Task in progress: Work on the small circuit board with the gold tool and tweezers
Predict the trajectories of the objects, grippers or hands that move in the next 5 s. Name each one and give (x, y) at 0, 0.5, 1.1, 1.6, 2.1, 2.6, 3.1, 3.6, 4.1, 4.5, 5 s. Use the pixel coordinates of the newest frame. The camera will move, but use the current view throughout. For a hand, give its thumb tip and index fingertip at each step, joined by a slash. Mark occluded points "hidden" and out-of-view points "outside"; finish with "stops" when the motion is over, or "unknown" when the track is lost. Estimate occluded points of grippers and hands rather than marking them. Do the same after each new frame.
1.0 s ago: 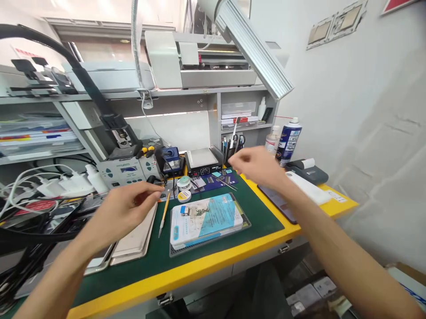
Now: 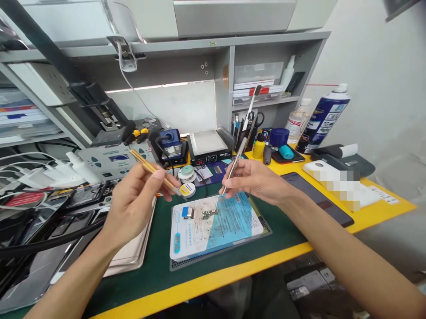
gold-handled precision knife: (154, 172) (189, 198) (192, 210) (170, 172) (170, 187) (176, 203) (177, 207) (178, 207) (183, 207) stops
silver metal tweezers: (234, 166) (227, 174) (223, 207) (241, 165) (246, 183) (242, 189) (238, 192) stops
left hand: (166, 172)/(169, 177) (186, 216)/(176, 215) (190, 221)/(188, 220) (168, 191)/(177, 190) (183, 199)/(188, 192) (190, 214)/(197, 211) (190, 216)/(198, 211) (191, 218)/(201, 212) (192, 218)/(200, 215) stops
right hand: (224, 185)/(228, 177) (220, 188)/(215, 193) (217, 213)/(216, 213) (223, 180)/(220, 192) (223, 207)/(226, 213) (217, 214)/(216, 210) (212, 214)/(212, 212) (211, 214)/(211, 214) (210, 214)/(209, 216) (211, 215)/(210, 216) (213, 215)/(214, 216)

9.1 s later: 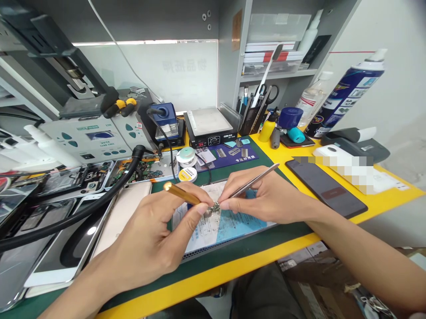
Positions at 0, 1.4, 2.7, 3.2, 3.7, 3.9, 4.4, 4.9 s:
silver metal tweezers: (248, 184) (251, 180) (250, 180) (247, 176) (244, 171) stops
right hand: (222, 208)/(219, 210) (227, 202)/(227, 206) (224, 204)/(225, 205) (222, 203)/(225, 200) (216, 198)/(225, 196) stops

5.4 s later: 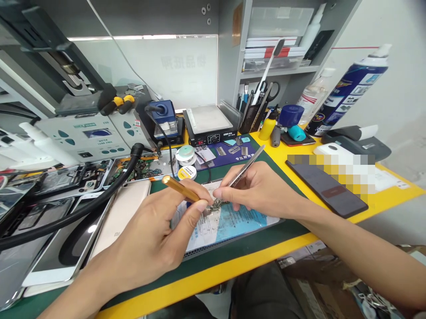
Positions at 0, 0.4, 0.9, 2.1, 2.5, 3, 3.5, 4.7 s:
silver metal tweezers: (242, 173) (242, 173) (246, 173) (250, 185) stops
right hand: (214, 195)/(222, 198) (212, 197)/(220, 198) (217, 193)/(223, 196) (221, 204)/(224, 207) (221, 205)/(223, 207) (224, 202)/(228, 206) stops

